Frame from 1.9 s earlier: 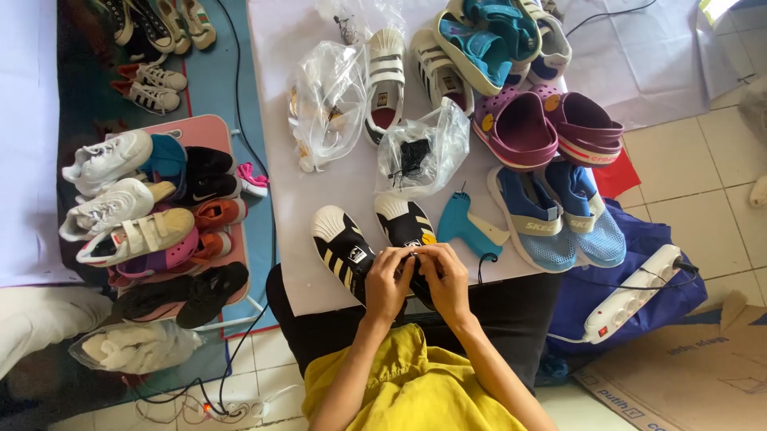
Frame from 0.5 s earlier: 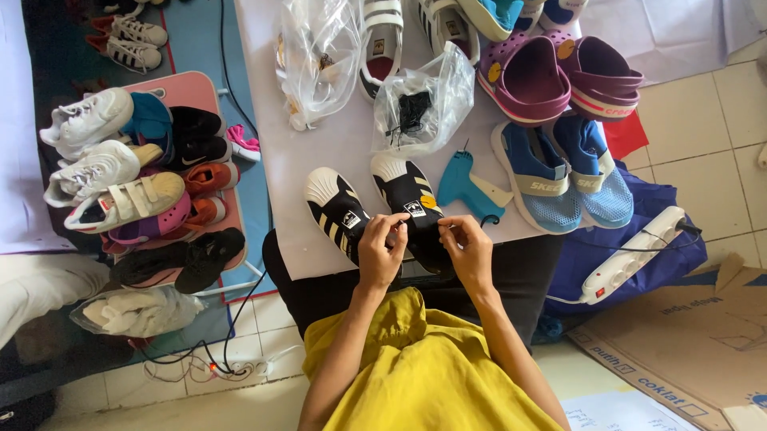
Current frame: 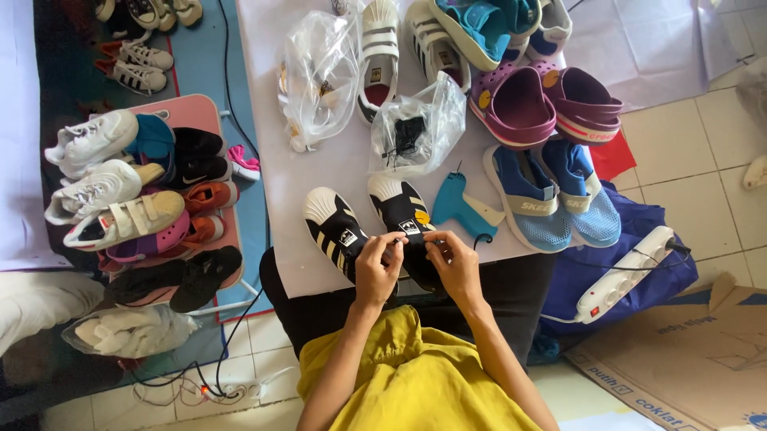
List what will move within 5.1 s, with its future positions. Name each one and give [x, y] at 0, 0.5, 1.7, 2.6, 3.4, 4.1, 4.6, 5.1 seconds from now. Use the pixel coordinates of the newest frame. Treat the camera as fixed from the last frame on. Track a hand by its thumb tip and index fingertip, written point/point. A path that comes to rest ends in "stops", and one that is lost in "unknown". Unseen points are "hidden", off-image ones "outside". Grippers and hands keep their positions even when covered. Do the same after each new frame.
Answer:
right hand: [429, 245]/[425, 238] [430, 240]/[426, 234] [435, 237]/[433, 233] [436, 239]/[433, 233] [436, 241]/[432, 234] [441, 240]/[437, 235] [456, 235]/[452, 229] [439, 235]/[437, 230]

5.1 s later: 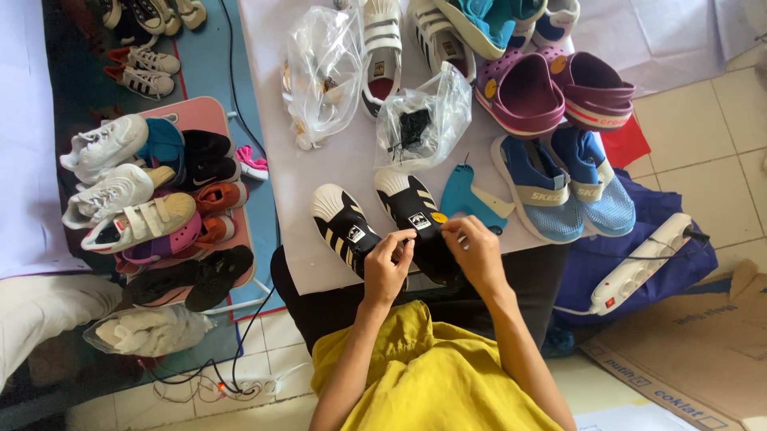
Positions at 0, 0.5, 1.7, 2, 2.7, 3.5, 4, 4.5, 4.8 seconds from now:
left hand: [411, 240]/[416, 235] [412, 240]/[414, 236] [415, 237]/[415, 233] [418, 238]/[418, 234] [420, 240]/[417, 237] [418, 241]/[411, 241] [417, 246]/[404, 248] [430, 266]/[416, 270] [428, 266]/[418, 271]
right hand: [444, 232]/[442, 227] [443, 231]/[439, 229] [426, 229]/[428, 228] [427, 230]/[429, 229] [430, 236]/[433, 235] [431, 236]/[428, 236] [430, 239]/[440, 240] [440, 231]/[439, 222] [435, 215]/[430, 217]

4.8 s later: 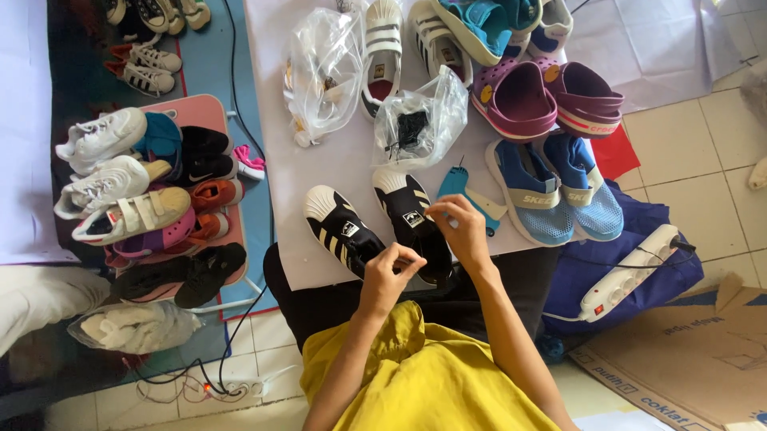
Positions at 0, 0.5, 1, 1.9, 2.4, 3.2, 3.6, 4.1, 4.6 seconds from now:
round yellow tag with black string: hidden [416, 209] [424, 221] [430, 218] [432, 222] [428, 219] stops
left hand: [424, 259]/[414, 263] [420, 257]/[412, 260] [428, 261]/[419, 265] [412, 245]/[402, 247] [391, 245]/[396, 239] [400, 245]/[398, 242] [414, 239]/[411, 235] [416, 242]/[412, 236] [423, 237]/[426, 235]
right hand: [432, 209]/[427, 211] [445, 213]/[428, 195] [419, 260]/[406, 246] [412, 245]/[414, 246] [414, 246]/[413, 245] [435, 244]/[433, 240] [421, 242]/[419, 238] [422, 241]/[421, 235] [424, 237]/[423, 233]

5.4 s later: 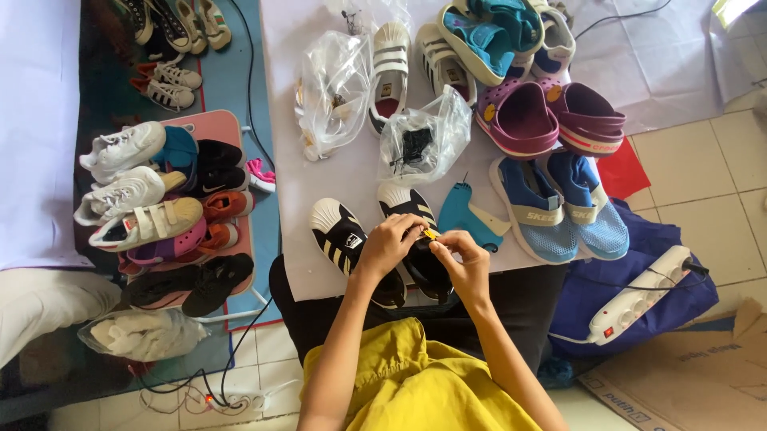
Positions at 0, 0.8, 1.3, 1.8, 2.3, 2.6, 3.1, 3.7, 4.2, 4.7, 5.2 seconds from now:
round yellow tag with black string: [430, 233] [421, 238] [398, 229] [409, 231] [421, 233] [428, 234] [419, 241] hidden hidden hidden [386, 235]
left hand: [420, 229]/[423, 229] [424, 248]/[420, 238] [403, 233]/[395, 229] [411, 234]/[415, 228] [423, 247]/[423, 239] [425, 241]/[417, 236] [408, 244]/[423, 240] [437, 231]/[429, 224] [418, 241]/[418, 235] [403, 227]/[410, 222] [397, 235]/[392, 230]
right hand: [430, 246]/[434, 241] [428, 246]/[428, 245] [411, 248]/[415, 246] [413, 251]/[418, 249] [425, 237]/[427, 232] [423, 245]/[425, 241] [420, 254]/[421, 253] [435, 247]/[438, 245] [419, 253]/[422, 251] [422, 249]/[423, 248] [415, 239]/[419, 236]

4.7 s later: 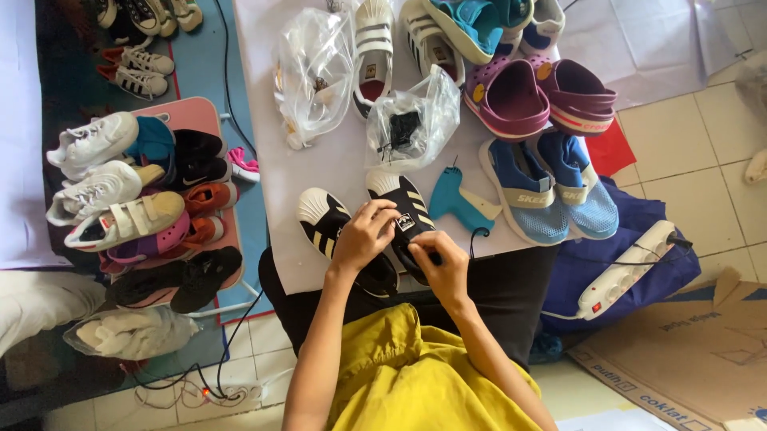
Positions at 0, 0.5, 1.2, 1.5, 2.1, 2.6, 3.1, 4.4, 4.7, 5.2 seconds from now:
round yellow tag with black string: hidden [375, 231] [404, 217] [433, 211] [421, 206] [418, 206] hidden [435, 236] [437, 244] [437, 238]
left hand: [392, 221]/[399, 217] [386, 230]/[381, 225] [407, 211]/[405, 209] [439, 208]/[434, 203] [422, 206]/[421, 193] [421, 203]/[416, 192] [433, 241]/[439, 218] [412, 258]/[424, 254] [407, 257]/[419, 255] [410, 261]/[422, 260]
right hand: [412, 245]/[413, 244] [405, 235]/[408, 231] [424, 255]/[424, 257] [433, 247]/[435, 249] [429, 241]/[431, 243] [439, 225]/[440, 224] [432, 224]/[435, 223] [425, 224]/[416, 218] [428, 231]/[418, 229] [428, 223]/[424, 223]

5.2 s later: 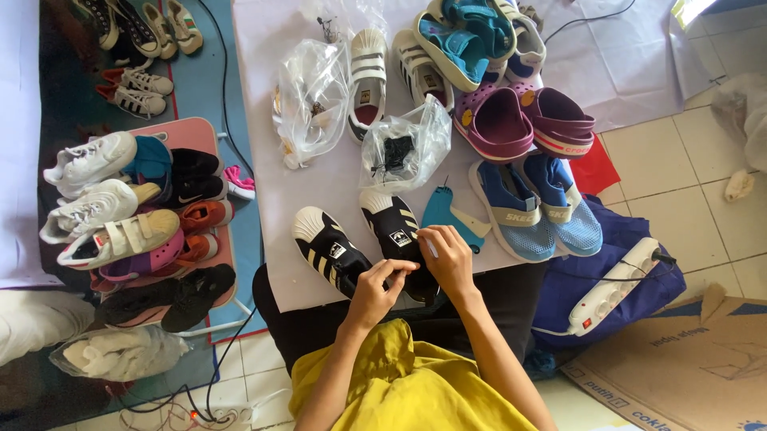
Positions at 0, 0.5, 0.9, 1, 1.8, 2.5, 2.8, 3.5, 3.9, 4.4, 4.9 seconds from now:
left hand: [404, 269]/[415, 268] [401, 267]/[412, 264] [408, 274]/[421, 274] [405, 272]/[418, 270] [399, 260]/[409, 252] [376, 260]/[382, 247] [375, 260]/[365, 231] [403, 270]/[395, 224] [408, 268]/[397, 234] [408, 265]/[407, 265] [397, 257]/[397, 261]
right hand: [421, 232]/[417, 232] [416, 245]/[416, 239] [418, 242]/[414, 236] [418, 241]/[415, 237] [408, 262]/[403, 249] [418, 258]/[414, 255] [450, 243]/[449, 238] [406, 278]/[400, 271] [411, 265]/[410, 262] [413, 264]/[412, 263] [446, 247]/[448, 236]

